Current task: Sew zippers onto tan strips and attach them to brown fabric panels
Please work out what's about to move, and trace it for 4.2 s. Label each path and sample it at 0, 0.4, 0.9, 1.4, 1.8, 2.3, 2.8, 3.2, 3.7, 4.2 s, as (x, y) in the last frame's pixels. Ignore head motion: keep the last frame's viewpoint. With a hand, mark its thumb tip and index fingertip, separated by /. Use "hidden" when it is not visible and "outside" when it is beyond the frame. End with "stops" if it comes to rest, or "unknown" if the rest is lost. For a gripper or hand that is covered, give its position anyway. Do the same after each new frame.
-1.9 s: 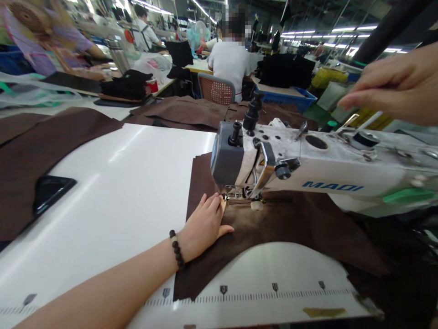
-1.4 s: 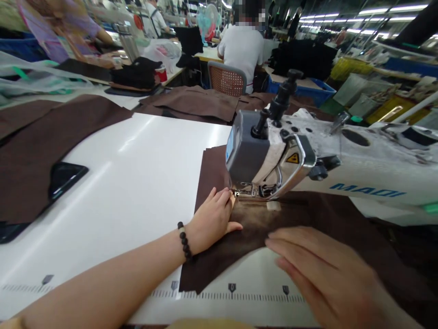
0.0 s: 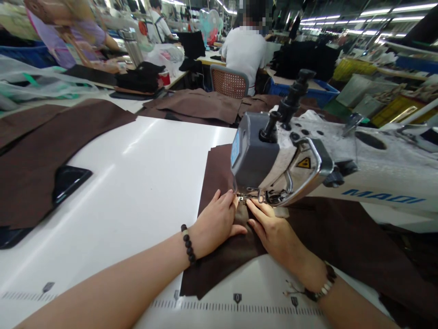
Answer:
brown fabric panel with zipper: (298, 218) (299, 217) (298, 216) (297, 214) (298, 213) (265, 269) (258, 267) (255, 266) (263, 286) (270, 311)
left hand: (247, 234)/(239, 203) (247, 233)/(239, 202) (247, 232)/(240, 201) (247, 227)/(241, 196) (246, 225)/(241, 195) (239, 229)/(240, 216) (238, 232)/(246, 217) (238, 230)/(245, 216) outside/(226, 306) outside
right hand: (252, 219)/(245, 204) (252, 218)/(246, 202) (252, 216)/(244, 201) (250, 213)/(244, 203) (252, 213)/(253, 201) (265, 234)/(252, 220) (256, 235)/(246, 216) (255, 234)/(245, 215) (264, 242)/(261, 262) outside

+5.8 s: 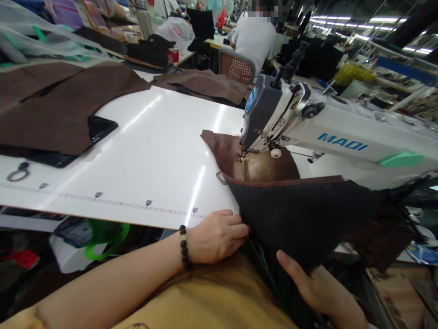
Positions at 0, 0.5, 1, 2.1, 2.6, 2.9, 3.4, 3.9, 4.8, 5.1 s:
brown fabric panel with zipper: (281, 206) (258, 214) (256, 216) (252, 208) (251, 203) (250, 201) (249, 196) (244, 188) (246, 180) (246, 178)
left hand: (250, 237)/(244, 240) (227, 187)/(228, 193) (218, 255)/(242, 210) (248, 242)/(248, 215) (243, 232)/(245, 210) (242, 230)/(244, 209) (241, 220)/(244, 202) (239, 200)/(243, 186) (241, 197)/(245, 182) (240, 192)/(243, 180)
right hand: (273, 256)/(265, 233) (256, 310)/(236, 244) (255, 283)/(241, 239) (254, 199)/(244, 186) (253, 194)/(244, 182) (253, 195)/(245, 182) (250, 189)/(246, 176) (247, 172)/(246, 161) (250, 182)/(246, 167) (250, 178)/(246, 164)

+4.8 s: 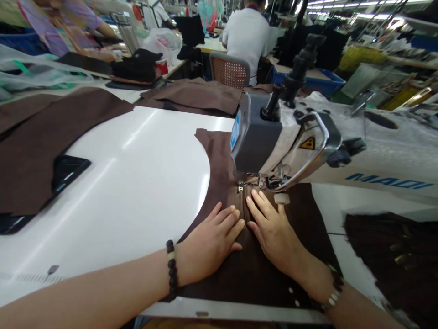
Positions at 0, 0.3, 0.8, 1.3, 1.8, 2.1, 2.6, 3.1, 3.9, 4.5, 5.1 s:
brown fabric panel with zipper: (248, 219) (248, 216) (250, 203) (249, 192) (248, 192) (248, 192) (247, 188) (256, 204) (270, 224) (272, 225) (272, 220)
left hand: (242, 246)/(246, 223) (240, 238)/(244, 218) (240, 221)/(243, 203) (240, 208)/(241, 198) (239, 206)/(239, 200) (239, 205)/(241, 199) (238, 205)/(242, 198) (227, 195)/(230, 190) (246, 222)/(239, 193) (247, 221)/(238, 193) (246, 215)/(237, 191)
right hand: (252, 221)/(246, 200) (252, 214)/(246, 195) (251, 199)/(246, 191) (259, 196)/(250, 199) (259, 196)/(251, 201) (257, 195)/(252, 202) (254, 193)/(249, 197) (265, 231)/(269, 210) (250, 209)/(247, 190) (250, 209)/(246, 190) (250, 204)/(247, 187)

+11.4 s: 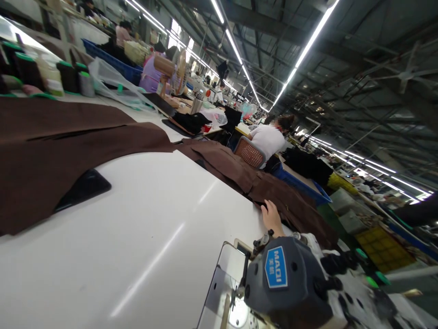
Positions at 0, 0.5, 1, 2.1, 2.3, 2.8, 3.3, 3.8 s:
right hand: (262, 206)/(264, 202) (267, 216)/(269, 215) outside outside outside outside outside outside/(235, 328)

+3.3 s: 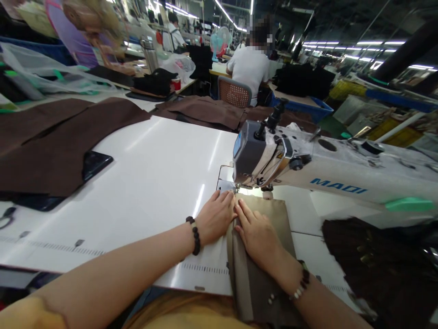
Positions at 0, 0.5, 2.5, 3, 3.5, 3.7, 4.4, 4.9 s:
tan fabric piece with folded strip: (264, 251) (260, 244) hidden (260, 240) (259, 242) (260, 242) (264, 263) (264, 265)
dark brown zipper: hidden hidden (273, 215) (236, 237) (236, 237) (235, 238) (236, 260) (237, 261)
left hand: (239, 213)/(237, 200) (240, 263)/(242, 246) unknown
right hand: (238, 225)/(235, 205) (240, 216)/(236, 201) (264, 244)/(262, 248) (242, 223)/(234, 225) (239, 219)/(228, 211) (238, 221)/(227, 208) (240, 233)/(232, 217) (240, 225)/(234, 216)

